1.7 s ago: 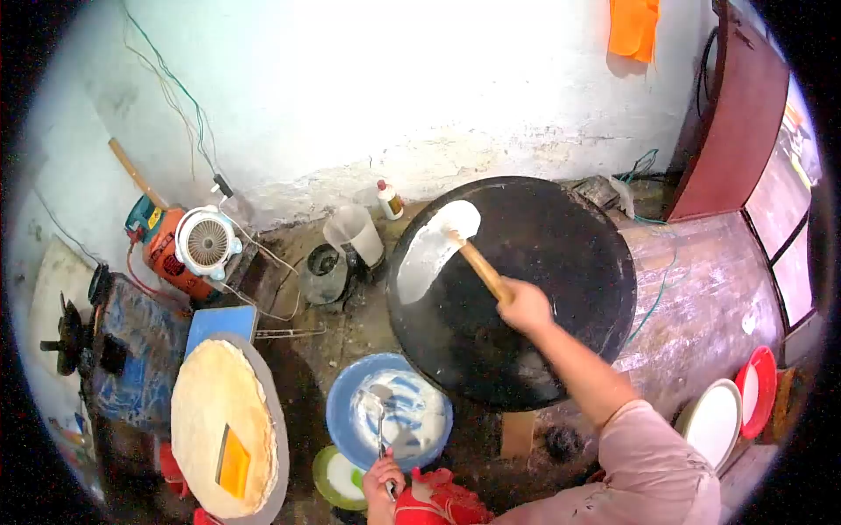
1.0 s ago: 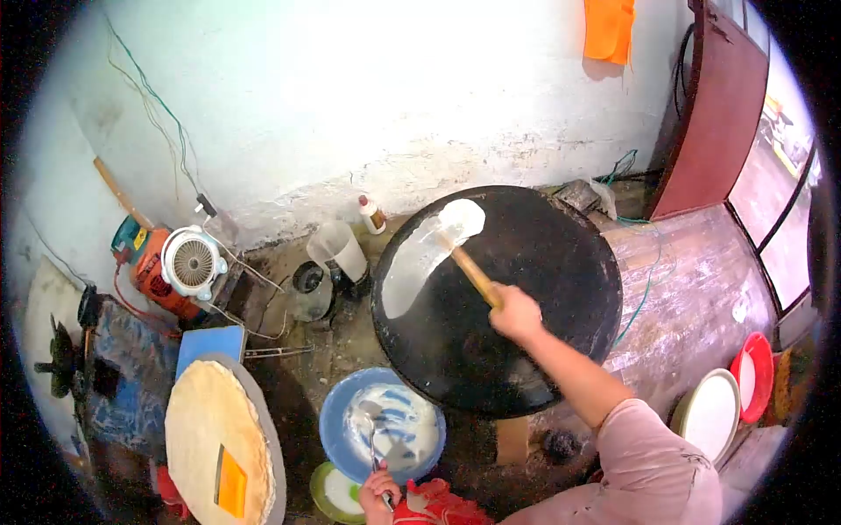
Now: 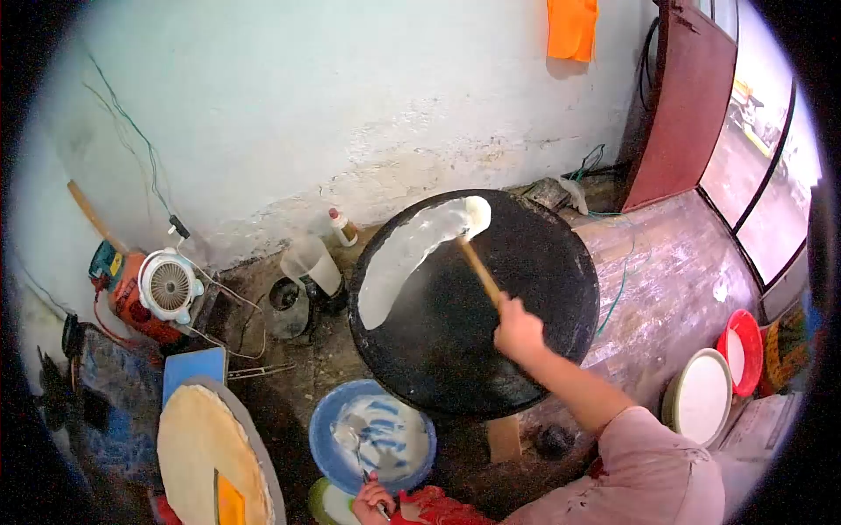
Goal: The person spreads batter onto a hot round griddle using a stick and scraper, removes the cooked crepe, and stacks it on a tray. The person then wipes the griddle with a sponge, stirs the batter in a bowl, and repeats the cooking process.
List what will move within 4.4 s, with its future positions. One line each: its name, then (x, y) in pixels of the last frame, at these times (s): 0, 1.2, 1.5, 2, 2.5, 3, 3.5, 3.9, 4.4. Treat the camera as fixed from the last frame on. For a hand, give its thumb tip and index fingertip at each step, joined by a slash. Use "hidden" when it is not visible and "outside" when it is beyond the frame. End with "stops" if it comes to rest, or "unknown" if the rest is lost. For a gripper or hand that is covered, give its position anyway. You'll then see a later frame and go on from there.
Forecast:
wooden spreading stick: (484, 276) (552, 239) (541, 246) (557, 247) (504, 281) (495, 285) (475, 325) (483, 330) (472, 353)
metal ladle: (360, 459) (339, 471) (363, 468) (369, 471) (364, 476) (364, 481) (360, 486) (354, 491) (354, 498)
left hand: (366, 488)/(365, 492) (356, 509)/(349, 517) (371, 502)/(371, 511) (378, 501)/(384, 504) (367, 502)/(383, 491) (366, 506)/(382, 495) (364, 510)/(380, 500) (360, 514)/(376, 504) (359, 518)/(376, 509)
right hand: (503, 318)/(504, 287) (568, 259)/(563, 249) (560, 258)/(553, 255) (569, 275)/(566, 269) (532, 294)/(526, 286) (516, 307)/(511, 300) (505, 338)/(501, 330) (507, 347)/(502, 339) (513, 375)/(506, 365)

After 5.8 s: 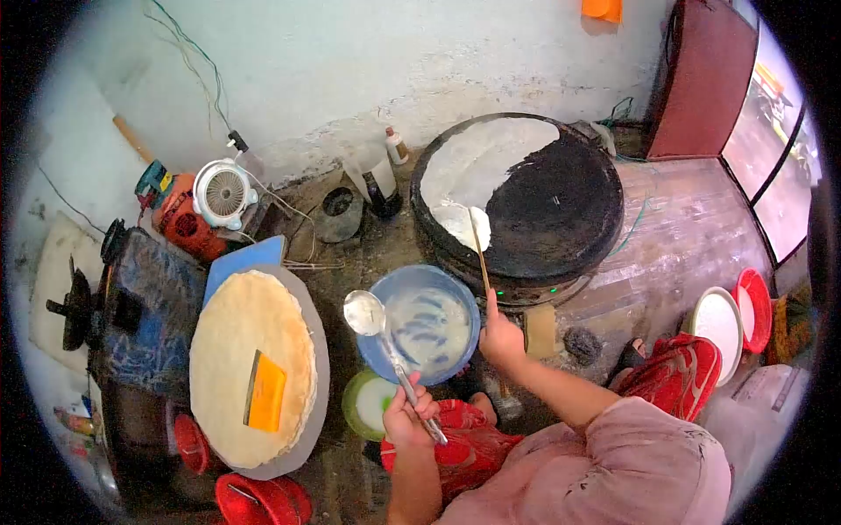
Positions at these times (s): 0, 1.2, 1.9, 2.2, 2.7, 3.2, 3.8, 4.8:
wooden spreading stick: (482, 265) (519, 274) (583, 264) (615, 230) (621, 210) (602, 194) (617, 164) (604, 154)
metal ladle: (393, 360) (407, 358) (424, 349) (432, 342) (438, 327) (446, 310) (454, 292) (450, 293)
left hand: (397, 386)/(415, 374) (406, 382)/(425, 372) (421, 373)/(440, 364) (428, 365)/(449, 355) (431, 351)/(452, 340) (442, 332)/(459, 324) (455, 320)/(468, 317) (449, 324)/(462, 328)
right hand: (481, 326)/(491, 287) (548, 327)/(547, 294) (601, 301)/(597, 282) (628, 270)/(625, 253) (636, 244)/(632, 225) (638, 214)/(628, 197) (640, 181)/(630, 172) (618, 172)/(612, 169)

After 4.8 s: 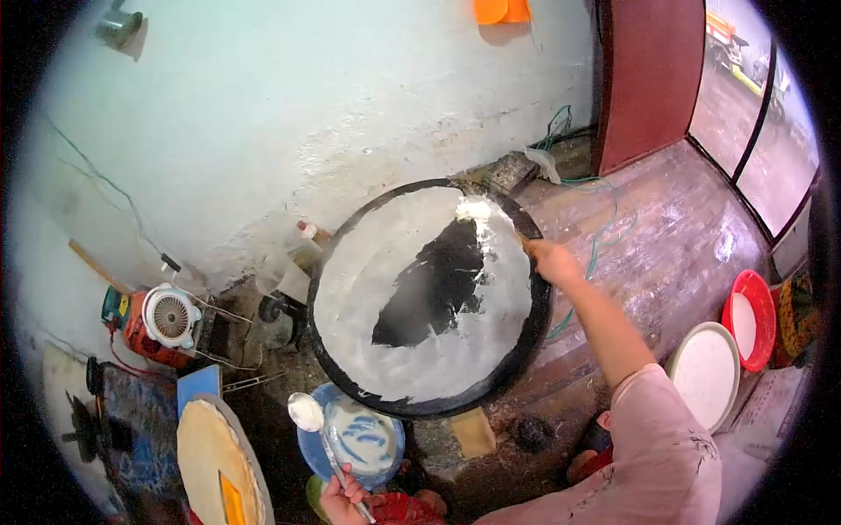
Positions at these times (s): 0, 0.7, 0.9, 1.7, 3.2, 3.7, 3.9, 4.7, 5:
wooden spreading stick: (515, 228) (481, 283) (469, 278) (432, 338) (492, 327) (517, 311) (532, 274) (512, 325) (542, 340)
metal ladle: (327, 449) (320, 469) (320, 472) (317, 479) (337, 479) (338, 477) (340, 476) (339, 481) (333, 485)
left hand: (329, 477)/(339, 481) (323, 490)/(337, 482) (322, 492)/(337, 484) (320, 497)/(335, 489) (337, 491)/(353, 490) (339, 490)/(352, 489) (337, 490)/(354, 486) (343, 496)/(351, 495) (342, 500)/(344, 498)
right hand: (536, 249)/(530, 244) (512, 294)/(506, 287) (484, 296)/(482, 289) (468, 344)/(459, 336) (518, 367)/(513, 346) (542, 341)/(540, 322) (553, 294)/(548, 282) (544, 347)/(537, 335) (551, 370)/(546, 359)

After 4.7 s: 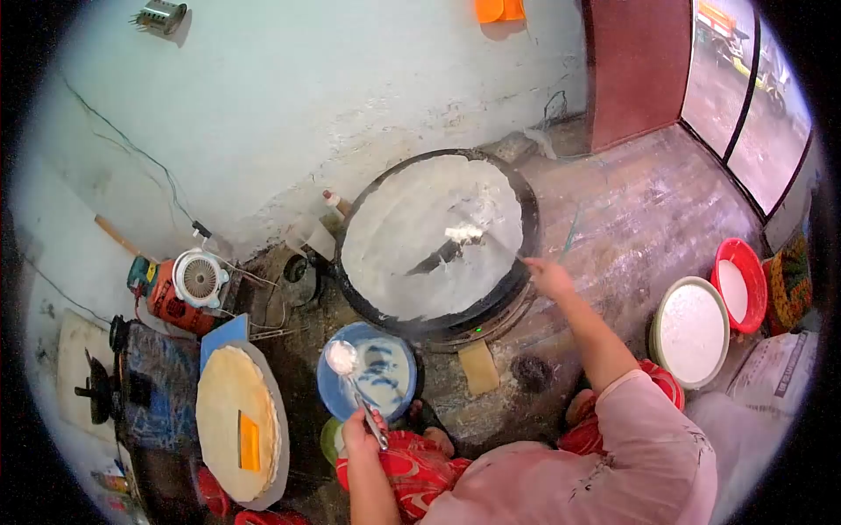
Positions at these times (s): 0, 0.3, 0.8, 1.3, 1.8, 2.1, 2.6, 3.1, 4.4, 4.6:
wooden spreading stick: (506, 249) (529, 259) (492, 296) (449, 312) (436, 313) (422, 327) (410, 358) (508, 313) (488, 309) (473, 324)
metal ladle: (357, 392) (352, 398) (332, 408) (349, 376) (381, 338) (389, 324) (307, 338) (349, 405) hidden hidden
left hand: (360, 408)/(368, 407) (359, 413)/(361, 413) (332, 425)/(345, 415) (349, 418)/(365, 407) (386, 364)/(396, 366) (398, 340)/(406, 345) (307, 377)/(321, 360) (340, 415)/(356, 412) (352, 347)/(358, 337) (372, 347)/(379, 339)
right hand: (532, 267)/(527, 259) (539, 285)/(534, 277) (512, 315)/(509, 307) (472, 330)/(472, 320) (454, 335)/(453, 329) (439, 344)/(434, 335) (444, 355)/(445, 348) (514, 342)/(517, 313) (509, 336)/(504, 322) (497, 340)/(489, 327)

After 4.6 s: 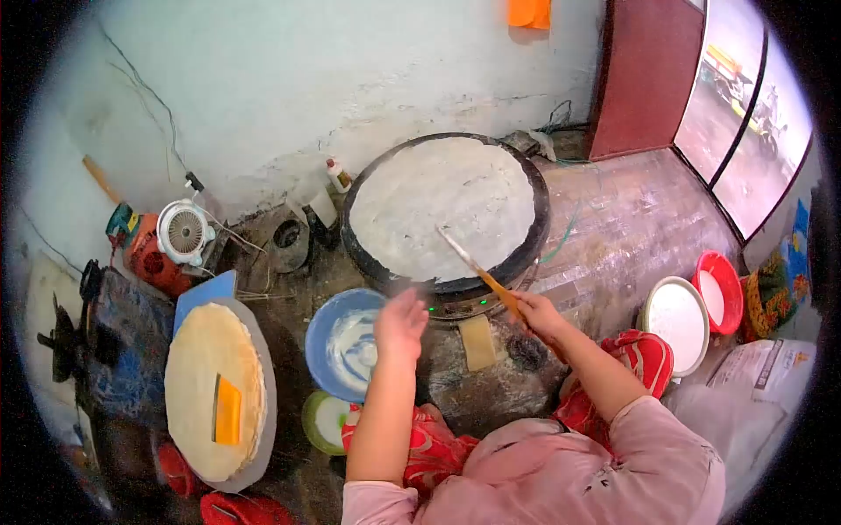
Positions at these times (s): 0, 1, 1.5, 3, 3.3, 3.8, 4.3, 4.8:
wooden spreading stick: (494, 285) (475, 238) (474, 208) (479, 207) (502, 219) (495, 224) (508, 225) (496, 268)
left hand: (402, 292)/(407, 288) (420, 289)/(430, 285) (416, 289)/(428, 285) (427, 296)/(439, 290) (431, 297)/(442, 291) (434, 301)/(444, 294) (430, 302)/(441, 297) (437, 305)/(448, 298)
right hand: (517, 301)/(508, 289) (504, 266)/(505, 245) (497, 225)/(495, 213) (504, 240)/(504, 233) (532, 253)/(526, 243) (538, 258)/(534, 247) (553, 258)/(547, 247) (548, 312)/(543, 300)

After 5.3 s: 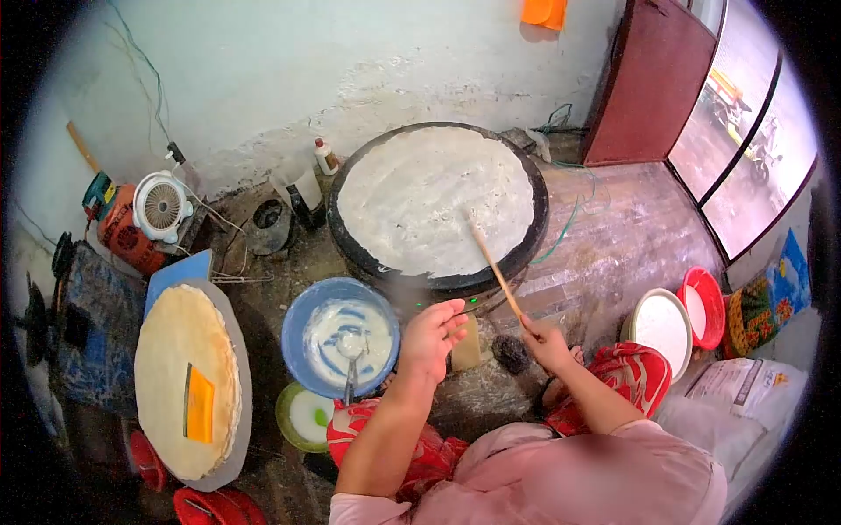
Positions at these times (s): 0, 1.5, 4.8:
wooden spreading stick: (501, 280) (372, 334) (372, 334)
orange plastic scraper: (198, 403) (198, 403) (319, 267)
left hand: (446, 308)/(456, 302) (220, 369)/(201, 364) (351, 326)/(337, 320)
right hand: (527, 334)/(523, 316) (474, 392)/(470, 392) (328, 213)/(306, 216)

